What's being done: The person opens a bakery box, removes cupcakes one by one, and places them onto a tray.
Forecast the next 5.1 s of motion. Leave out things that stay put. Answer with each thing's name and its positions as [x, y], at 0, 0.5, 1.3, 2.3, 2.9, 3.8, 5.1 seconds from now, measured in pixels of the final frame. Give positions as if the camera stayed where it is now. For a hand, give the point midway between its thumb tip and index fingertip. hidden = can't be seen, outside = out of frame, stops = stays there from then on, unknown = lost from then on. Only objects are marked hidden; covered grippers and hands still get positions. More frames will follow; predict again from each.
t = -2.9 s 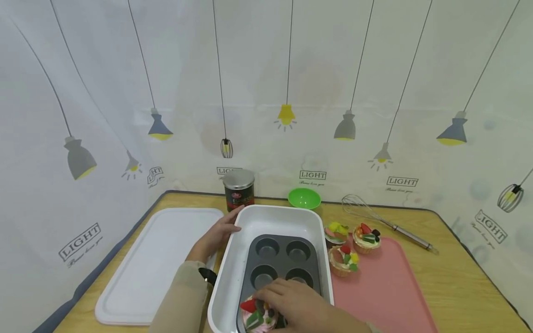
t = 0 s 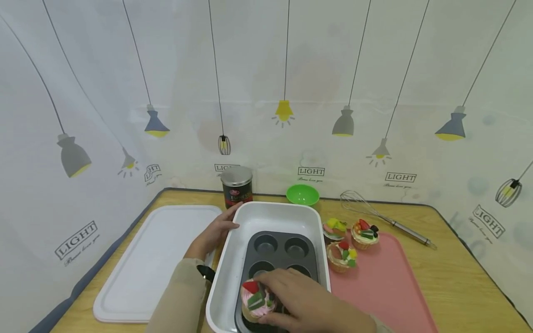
pink frosted cupcake with strawberry: [258, 301] [307, 255] [380, 250] [378, 257] [376, 257] stops
right hand: [259, 290] [305, 251] [373, 242] [370, 248] [368, 250] [370, 248] [290, 310]

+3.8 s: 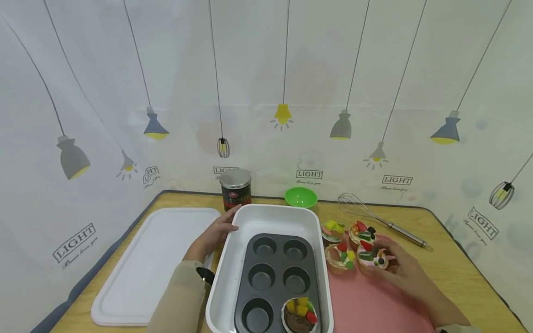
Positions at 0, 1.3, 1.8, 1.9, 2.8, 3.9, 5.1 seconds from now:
right hand: [367, 249] [289, 311] [290, 311] [290, 312] [291, 310] [292, 310] [293, 306]

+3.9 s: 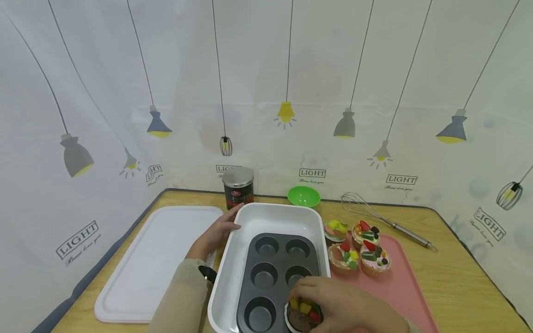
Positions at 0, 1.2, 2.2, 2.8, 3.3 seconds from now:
chocolate cupcake with fruit topping: [303, 314] [304, 311] [354, 287] [356, 293] [354, 294]
right hand: [294, 310] [295, 306] [343, 280] [346, 285] [343, 288]

